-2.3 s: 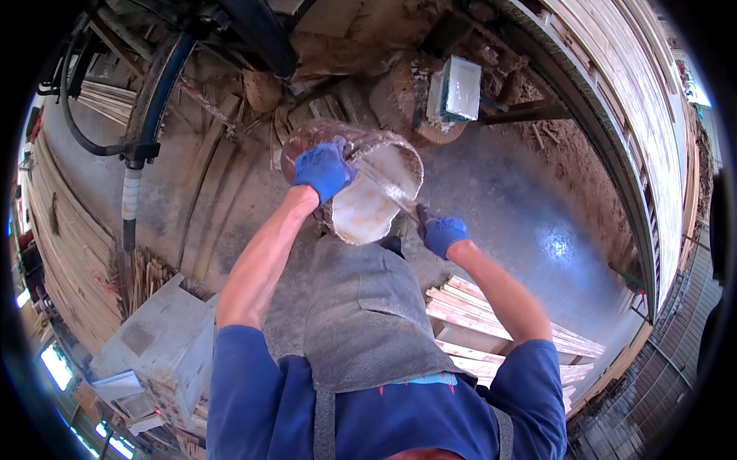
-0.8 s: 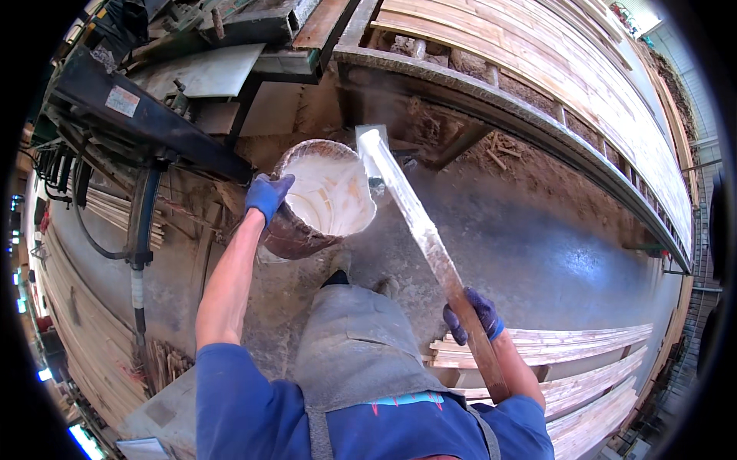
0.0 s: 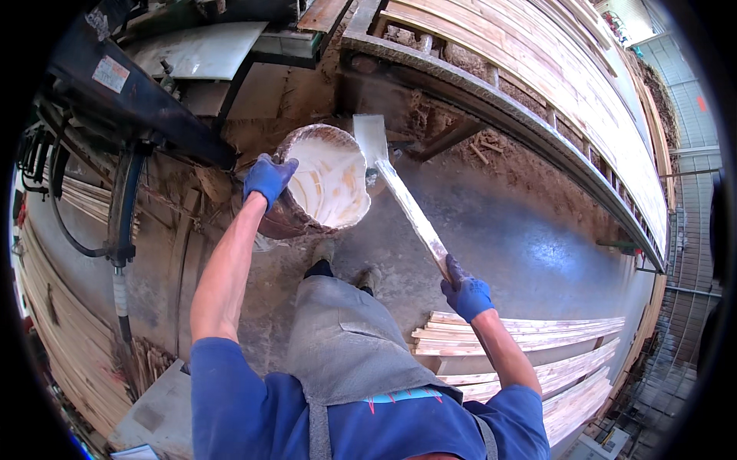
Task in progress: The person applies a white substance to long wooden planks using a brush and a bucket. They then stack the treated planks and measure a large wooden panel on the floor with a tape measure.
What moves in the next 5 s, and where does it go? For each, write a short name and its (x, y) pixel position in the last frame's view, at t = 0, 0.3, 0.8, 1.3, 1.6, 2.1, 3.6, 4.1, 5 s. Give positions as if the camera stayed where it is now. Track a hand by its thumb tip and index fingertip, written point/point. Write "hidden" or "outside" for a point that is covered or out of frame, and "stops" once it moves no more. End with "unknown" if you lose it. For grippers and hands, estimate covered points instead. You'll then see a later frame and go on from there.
brown bucket with white glue inside: (313, 184) (315, 185) (312, 185) (310, 173) (308, 168) (305, 165) (300, 168) (281, 216) (232, 269)
glue-coated wooden stick: (428, 236) (440, 243) (434, 251) (441, 208) (434, 193) (412, 200) (362, 243) (419, 232) (414, 250)
left hand: (296, 164)/(271, 162) (296, 165)/(272, 166) (296, 165)/(273, 166) (296, 152)/(280, 143) (295, 142)/(283, 132) (298, 141)/(282, 131) (281, 155)/(267, 148) (242, 219)/(237, 222) (203, 281)/(198, 284)
right hand: (447, 283)/(452, 255) (452, 279)/(457, 253) (451, 290)/(447, 275) (474, 237)/(464, 210) (472, 223)/(460, 199) (439, 221)/(434, 199) (382, 246)/(370, 264) (428, 264)/(419, 263) (420, 294)/(433, 280)

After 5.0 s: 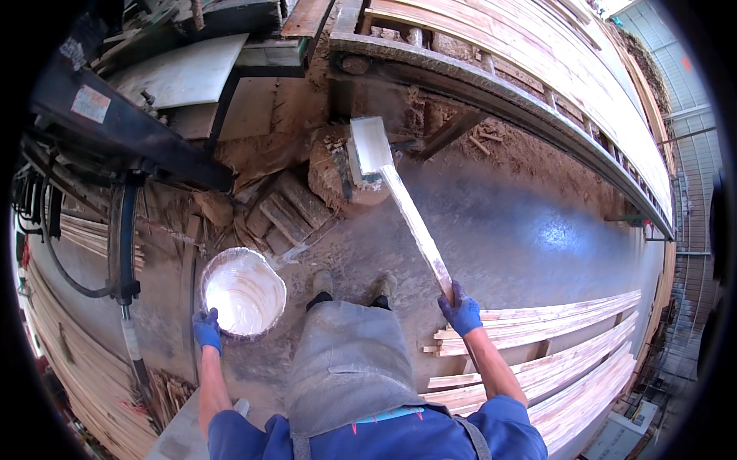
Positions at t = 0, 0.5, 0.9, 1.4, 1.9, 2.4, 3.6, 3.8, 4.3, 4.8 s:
brown bucket with white glue inside: (243, 293) (259, 276) (273, 268) (287, 260) (312, 242) (316, 207) (296, 244) (301, 239) (297, 229) (272, 211)
glue-coated wooden stick: (431, 253) (431, 257) (378, 294) (361, 308) (375, 311) (446, 264) (456, 256) (461, 252) (348, 274) (234, 228)
left hand: (214, 309)/(210, 312) (232, 295)/(223, 294) (254, 266)/(237, 259) (277, 253)/(263, 241) (270, 243)/(256, 240) (275, 200)/(265, 205) (269, 254)/(254, 256) (275, 258)/(261, 261) (274, 257)/(261, 261) (268, 241)/(265, 244)
right hand: (442, 298)/(453, 282) (442, 288)/(432, 286) (411, 323)/(401, 293) (348, 311)/(348, 306) (389, 309)/(378, 325) (498, 292)/(475, 310) (463, 278)/(457, 264) (477, 291)/(469, 272) (325, 262)/(325, 276) (341, 63)/(335, 50)

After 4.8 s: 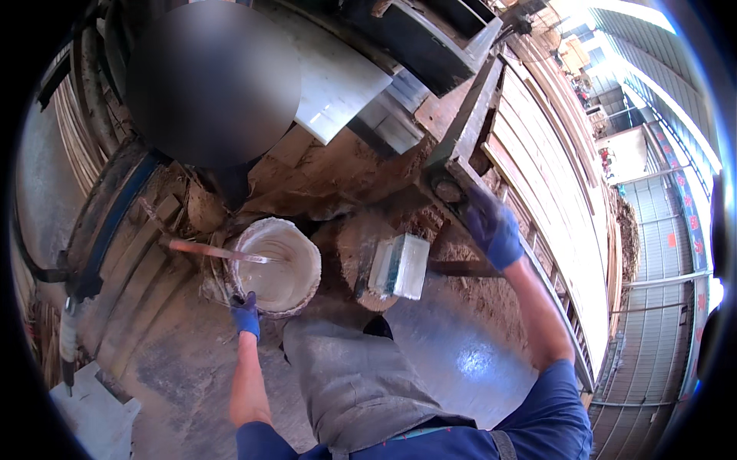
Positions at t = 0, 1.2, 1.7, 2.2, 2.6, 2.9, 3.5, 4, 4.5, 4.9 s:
brown bucket with white glue inside: (274, 267) (267, 265) (267, 265) (267, 265) (267, 265) (267, 265) (267, 265) (267, 265) (267, 265) (250, 352)
sheet of side-by-side wooden strips: (564, 207) (564, 207) (564, 207) (551, 198) (535, 196) (542, 208) (543, 171) (548, 176) (576, 230) (576, 230)
left hand: (253, 293)/(246, 291) (242, 309)/(241, 311) (470, 20)/outside unknown
right hand: (472, 212)/(471, 191) (464, 154)/(459, 147) (474, 169)/(471, 159) (534, 233)/(538, 231) (519, 216)/(522, 213) (510, 197)/(512, 193) (485, 154)/(482, 148) (472, 144)/(468, 132) (457, 394)/(452, 393) (431, 363)/(428, 364)

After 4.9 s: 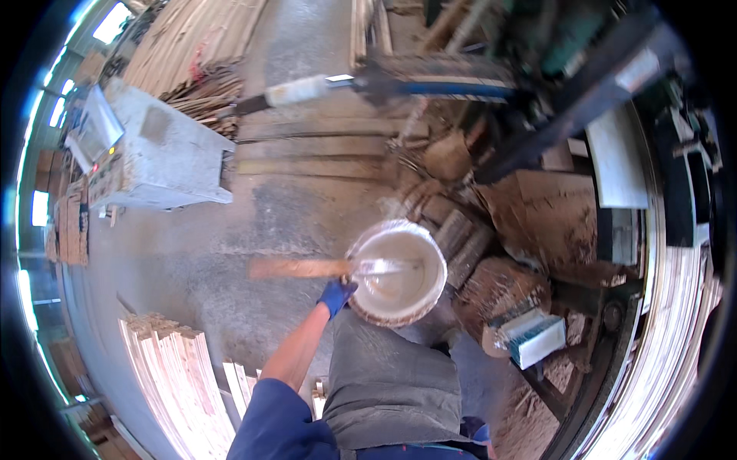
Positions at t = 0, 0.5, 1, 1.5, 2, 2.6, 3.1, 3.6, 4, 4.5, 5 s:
brown bucket with white glue inside: (395, 274) (242, 215) (207, 99) (209, 45) (214, 17) outside outside outside outside outside outside
left hand: (357, 285)/(351, 281) (226, 242)/(230, 238) (194, 128)/(199, 132) (195, 69)/(199, 72) (204, 34)/(207, 36) outside outside outside outside outside outside
right hand: (464, 419)/(459, 418) (371, 331)/(370, 339) (291, 241)/(296, 243) (294, 98)/(300, 101) outside outside outside outside outside outside outside

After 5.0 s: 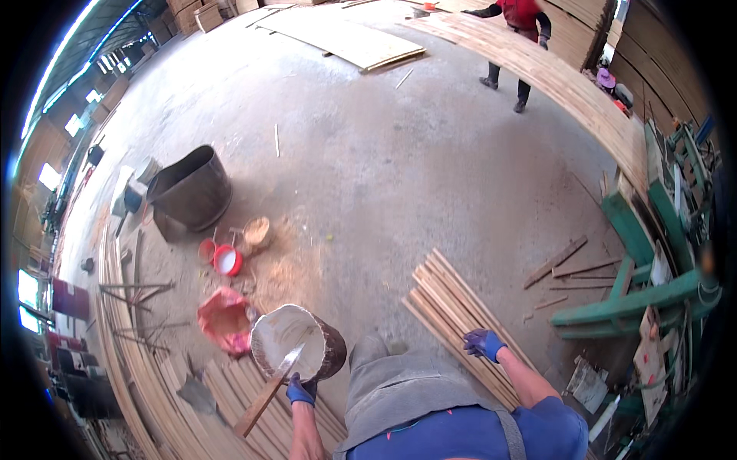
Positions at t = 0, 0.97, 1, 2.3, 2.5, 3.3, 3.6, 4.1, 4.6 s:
brown bucket with white glue inside: (297, 345) (297, 197) (300, 192) hidden hidden hidden hidden hidden hidden
large glued wooden panel: (536, 67) (536, 67) (536, 67) (554, 106) (551, 103) (553, 106) (537, 93) (480, 66) (471, 58)
left hand: (296, 372)/(300, 365) (283, 197)/(290, 202) (288, 190)/(295, 197) (468, 60)/(471, 68) (452, 58)/(459, 64) (449, 67)/(457, 69) (483, 77)/(488, 83) (468, 70)/(470, 78) (476, 70)/(475, 78)
right hand: (467, 338)/(465, 341) (455, 229)/(455, 237) (456, 224)/(454, 231) (609, 177)/(605, 181) (594, 166)/(591, 170) (604, 164)/(602, 173) (559, 127)/(555, 130) (577, 166)/(573, 171) (571, 160)/(566, 164)

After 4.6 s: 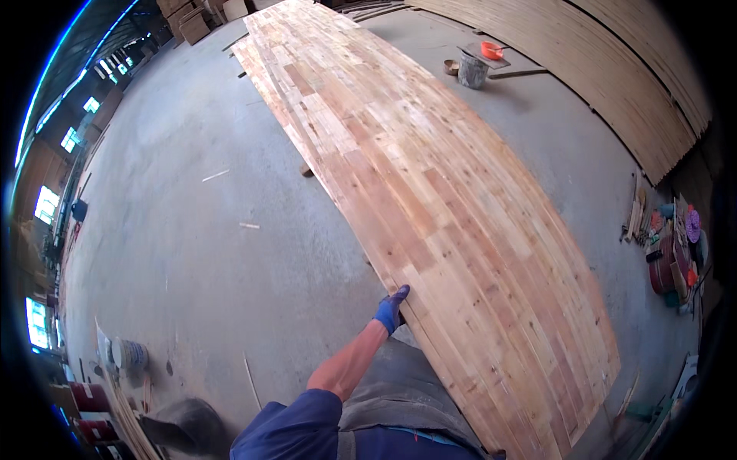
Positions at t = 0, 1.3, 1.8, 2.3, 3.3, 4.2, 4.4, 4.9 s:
large glued wooden panel: (432, 207) (520, 312) (520, 324) (515, 326) (579, 307) stops
left hand: (407, 286)/(410, 286) (415, 307)/(418, 312) (471, 419)/(471, 408) (460, 425)/(453, 417) (463, 455)/(463, 445) unknown
right hand: (510, 434)/(507, 427) (506, 456)/(499, 453) (492, 438)/(481, 436) (500, 435)/(495, 434) outside unknown

